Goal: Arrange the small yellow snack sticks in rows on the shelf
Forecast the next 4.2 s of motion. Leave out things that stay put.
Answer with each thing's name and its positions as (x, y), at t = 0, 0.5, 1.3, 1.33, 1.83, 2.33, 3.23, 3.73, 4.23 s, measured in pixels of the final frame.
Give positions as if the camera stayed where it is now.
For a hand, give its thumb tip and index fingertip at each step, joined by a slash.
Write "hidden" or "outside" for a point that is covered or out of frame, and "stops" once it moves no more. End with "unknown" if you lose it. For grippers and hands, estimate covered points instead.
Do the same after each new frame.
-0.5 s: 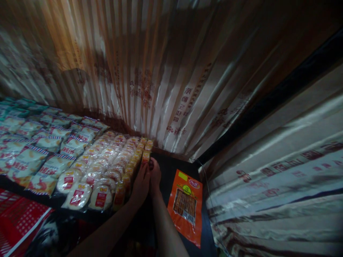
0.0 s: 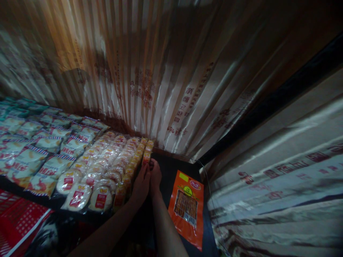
left hand: (148, 173)/(149, 164) (148, 174)/(150, 165) (148, 174)/(150, 166) (148, 174)/(150, 166) (149, 179)/(151, 172) (145, 198)/(148, 191) outside/(138, 255) outside/(123, 251) outside
right hand: (148, 165)/(149, 160) (148, 165)/(149, 162) (150, 168)/(147, 163) (150, 168)/(147, 163) (151, 173)/(148, 168) (149, 191)/(144, 185) outside/(129, 251) outside/(121, 252) outside

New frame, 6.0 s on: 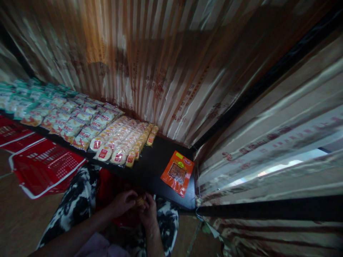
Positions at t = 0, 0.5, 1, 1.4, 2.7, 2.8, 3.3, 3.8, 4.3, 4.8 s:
small yellow snack stick packet: (140, 203) (140, 202) (136, 199) (133, 194) (136, 193) (136, 193) (131, 195) (132, 196) (134, 192) (136, 192)
left hand: (134, 203)/(138, 198) (136, 203)/(136, 199) (136, 200)/(134, 196) (134, 196)/(135, 189) (133, 188)/(135, 182) (133, 185)/(134, 182) (134, 181)/(132, 184) (136, 180)/(132, 186) (134, 181)/(135, 182) (136, 181)/(135, 182)

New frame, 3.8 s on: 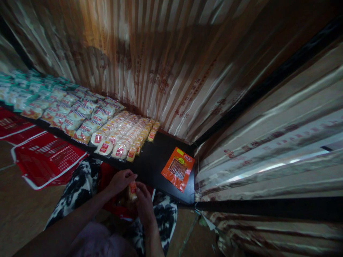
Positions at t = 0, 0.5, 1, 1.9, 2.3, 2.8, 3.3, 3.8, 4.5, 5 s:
small yellow snack stick packet: (132, 190) (135, 186) (136, 186) (136, 181) (137, 178) (142, 170) (146, 161) (148, 157) (151, 150) (151, 146)
left hand: (136, 175)/(133, 180) (135, 175)/(136, 176) (137, 176)/(136, 176) (135, 175)/(135, 171) (134, 173)/(134, 172) (138, 171)/(139, 170) (141, 166)/(143, 161) (144, 164)/(146, 158) (148, 160)/(149, 154) (150, 158)/(151, 153)
right hand: (137, 188)/(136, 185) (139, 187)/(138, 183) (141, 186)/(138, 182) (140, 185)/(141, 177) (138, 183)/(140, 175) (142, 176)/(145, 171) (146, 167)/(148, 165) (148, 163)/(150, 161) (151, 157)/(152, 155) (152, 152)/(152, 150)

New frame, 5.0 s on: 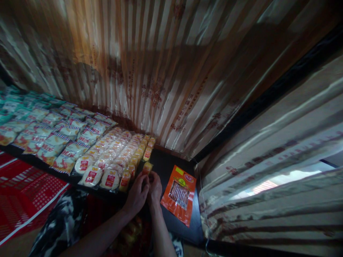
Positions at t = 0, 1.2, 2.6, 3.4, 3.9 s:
small yellow snack stick packet: (146, 170) (146, 158) stops
left hand: (146, 185)/(147, 177) (149, 171)/(148, 163) (148, 173)/(148, 165) (144, 194)/(147, 188) (138, 220)/(141, 212)
right hand: (148, 177)/(148, 174) (148, 164)/(148, 162) (149, 169)/(148, 165) (146, 192)/(144, 185) (142, 217)/(137, 210)

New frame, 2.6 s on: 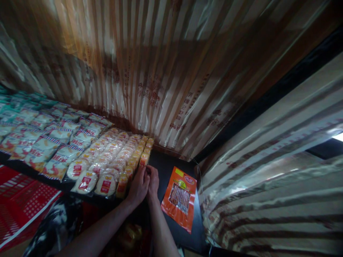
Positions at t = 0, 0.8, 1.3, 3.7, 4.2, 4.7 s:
left hand: (147, 176)/(147, 167) (143, 199)/(146, 193) (136, 230)/(140, 220) (121, 249)/(128, 238) (124, 238)/(130, 237) (127, 238)/(131, 237)
right hand: (147, 172)/(146, 167) (145, 197)/(143, 189) (140, 225)/(135, 217) unknown

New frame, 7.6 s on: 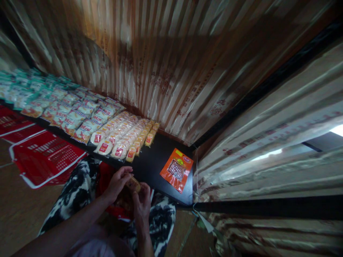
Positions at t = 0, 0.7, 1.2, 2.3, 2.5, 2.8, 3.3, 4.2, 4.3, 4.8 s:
small yellow snack stick packet: (133, 185) (135, 181) (137, 181) (137, 184) (138, 184) (139, 182) (140, 180) (145, 171) (146, 169) (149, 161)
left hand: (131, 175)/(132, 170) (133, 174)/(132, 173) (133, 175)/(133, 174) (130, 181)/(134, 173) (130, 183)/(134, 178) (132, 186)/(133, 184) (136, 186)/(134, 184) (140, 177)/(140, 175) (140, 175)/(140, 173) (142, 169)/(144, 165)
right hand: (135, 192)/(140, 185) (137, 193)/(140, 188) (139, 193)/(135, 192) (143, 197)/(137, 199) (145, 193)/(140, 195) (146, 189)/(144, 186) (144, 186)/(144, 181) (147, 177)/(148, 173) (147, 176)/(149, 171) (150, 167)/(152, 163)

